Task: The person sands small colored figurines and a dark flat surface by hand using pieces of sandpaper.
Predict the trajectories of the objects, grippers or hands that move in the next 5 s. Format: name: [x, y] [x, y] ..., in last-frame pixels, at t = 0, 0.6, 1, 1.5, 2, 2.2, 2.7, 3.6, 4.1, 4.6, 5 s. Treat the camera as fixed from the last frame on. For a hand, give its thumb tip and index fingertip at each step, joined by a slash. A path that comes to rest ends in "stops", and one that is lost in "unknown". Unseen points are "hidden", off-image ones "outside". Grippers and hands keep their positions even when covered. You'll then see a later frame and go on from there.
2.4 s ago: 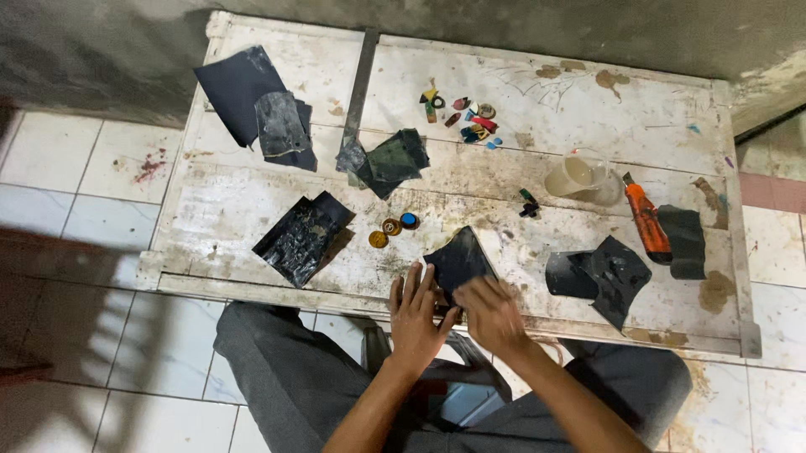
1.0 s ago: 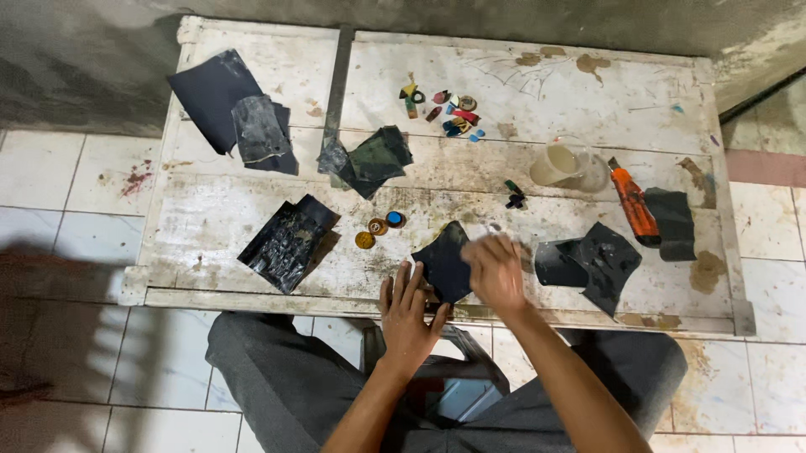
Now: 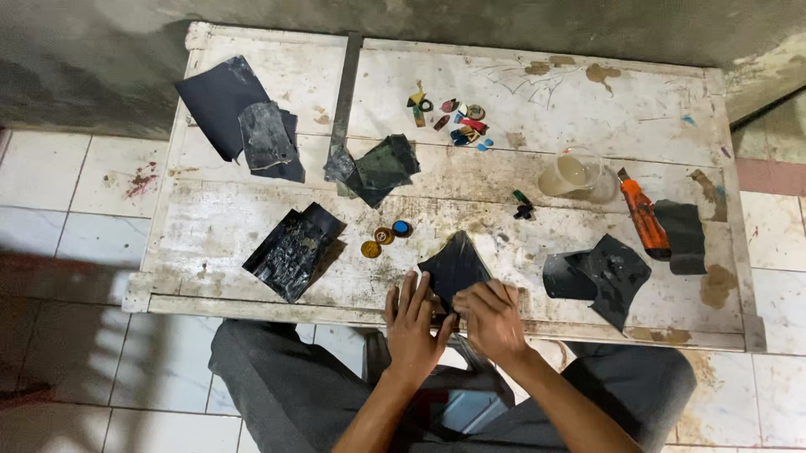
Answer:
right hand: [477, 304]/[462, 308] [462, 282]/[451, 289] [462, 281]/[447, 283] [478, 273]/[462, 282] [479, 255]/[463, 255] [469, 302]/[462, 314] [477, 294]/[463, 304] [480, 249]/[470, 251] [481, 272]/[469, 279] [480, 293]/[465, 301] [482, 284]/[460, 289]

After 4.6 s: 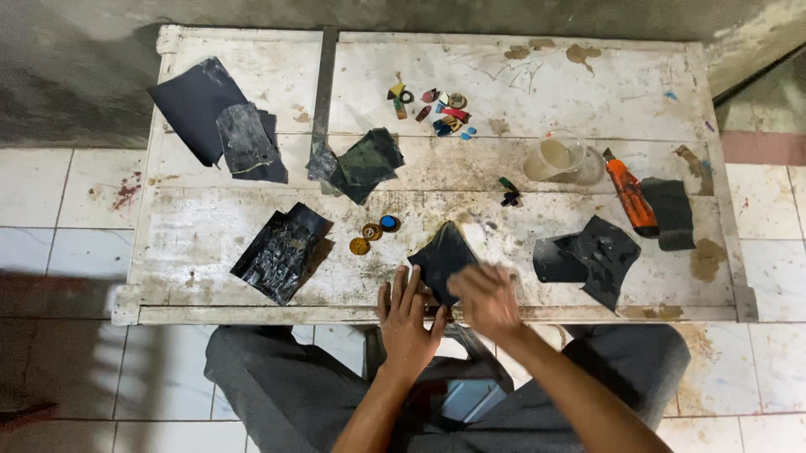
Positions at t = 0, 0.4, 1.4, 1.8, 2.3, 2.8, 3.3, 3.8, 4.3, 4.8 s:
right hand: [471, 284]/[455, 292] [472, 275]/[450, 281] [469, 236]/[460, 244] [463, 272]/[456, 283] [465, 295]/[452, 305] [453, 293]/[447, 295] [470, 284]/[448, 291] [460, 263]/[451, 267] [462, 240]/[455, 246] [464, 233]/[456, 235]

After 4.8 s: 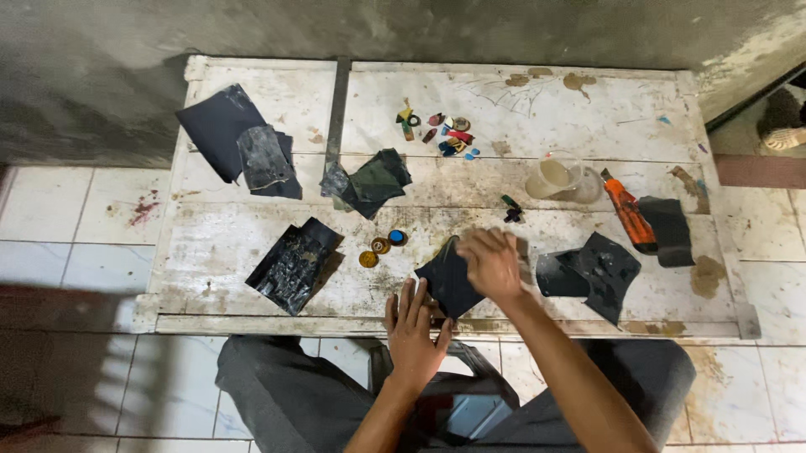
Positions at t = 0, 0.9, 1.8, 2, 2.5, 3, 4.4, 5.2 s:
small amber-brown figurine piece: hidden [473, 302] [483, 297] [508, 342] [535, 389] [529, 381] hidden hidden
right hand: [468, 248]/[461, 250] [467, 304]/[465, 303] [485, 302]/[479, 303] [503, 347]/[505, 356] [538, 391]/[549, 399] [538, 383]/[550, 376] [470, 296]/[468, 291] [461, 286]/[467, 291]

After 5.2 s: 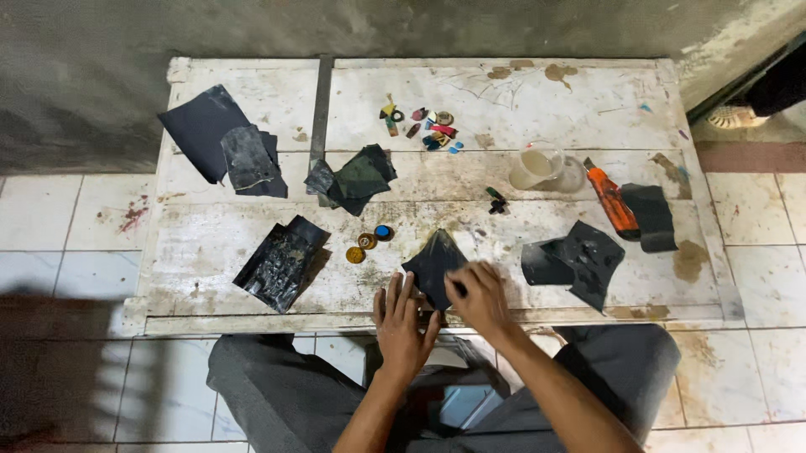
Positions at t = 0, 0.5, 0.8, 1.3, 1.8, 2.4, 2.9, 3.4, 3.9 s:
right hand: [447, 277]/[453, 282] [459, 286]/[459, 284] [448, 244]/[450, 247] [443, 261]/[445, 261] [445, 266]/[444, 267] [448, 266]/[451, 268] [451, 252]/[452, 252] [449, 242]/[451, 244] [444, 240]/[447, 244]

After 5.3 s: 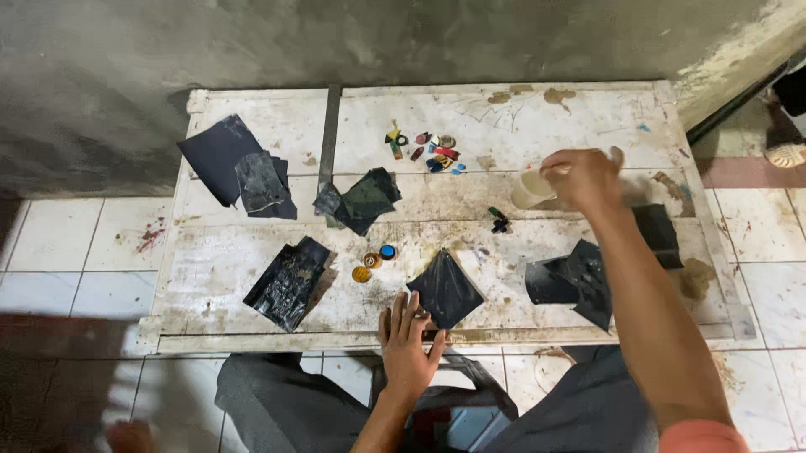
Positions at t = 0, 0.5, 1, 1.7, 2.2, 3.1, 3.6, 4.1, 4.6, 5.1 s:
right hand: [544, 169]/[543, 180] [533, 181]/[535, 187] [542, 178]/[539, 180] [463, 300]/[460, 288] [456, 315]/[455, 306] [445, 297]/[446, 300] [442, 283]/[445, 290] [443, 289]/[447, 296] [440, 262]/[444, 267] [442, 289]/[447, 294]

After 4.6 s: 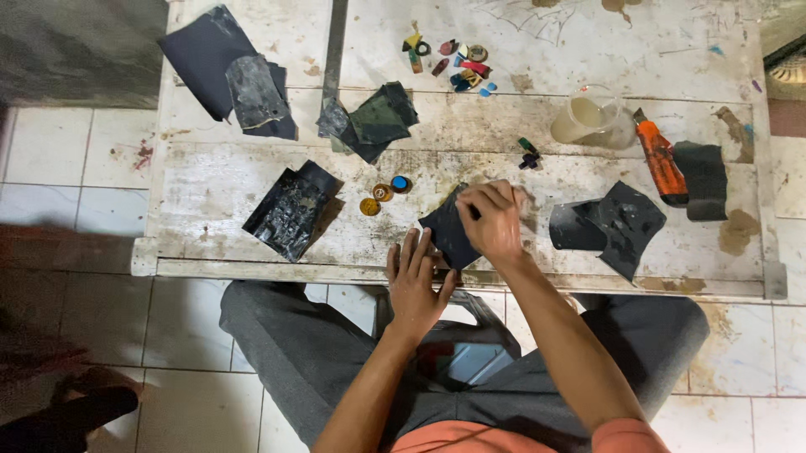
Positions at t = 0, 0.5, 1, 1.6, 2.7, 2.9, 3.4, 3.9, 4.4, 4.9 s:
right hand: [457, 198]/[461, 203] [456, 227]/[461, 233] [458, 240]/[463, 245] [462, 232]/[468, 235] [463, 233]/[468, 238] [461, 260]/[464, 265] stops

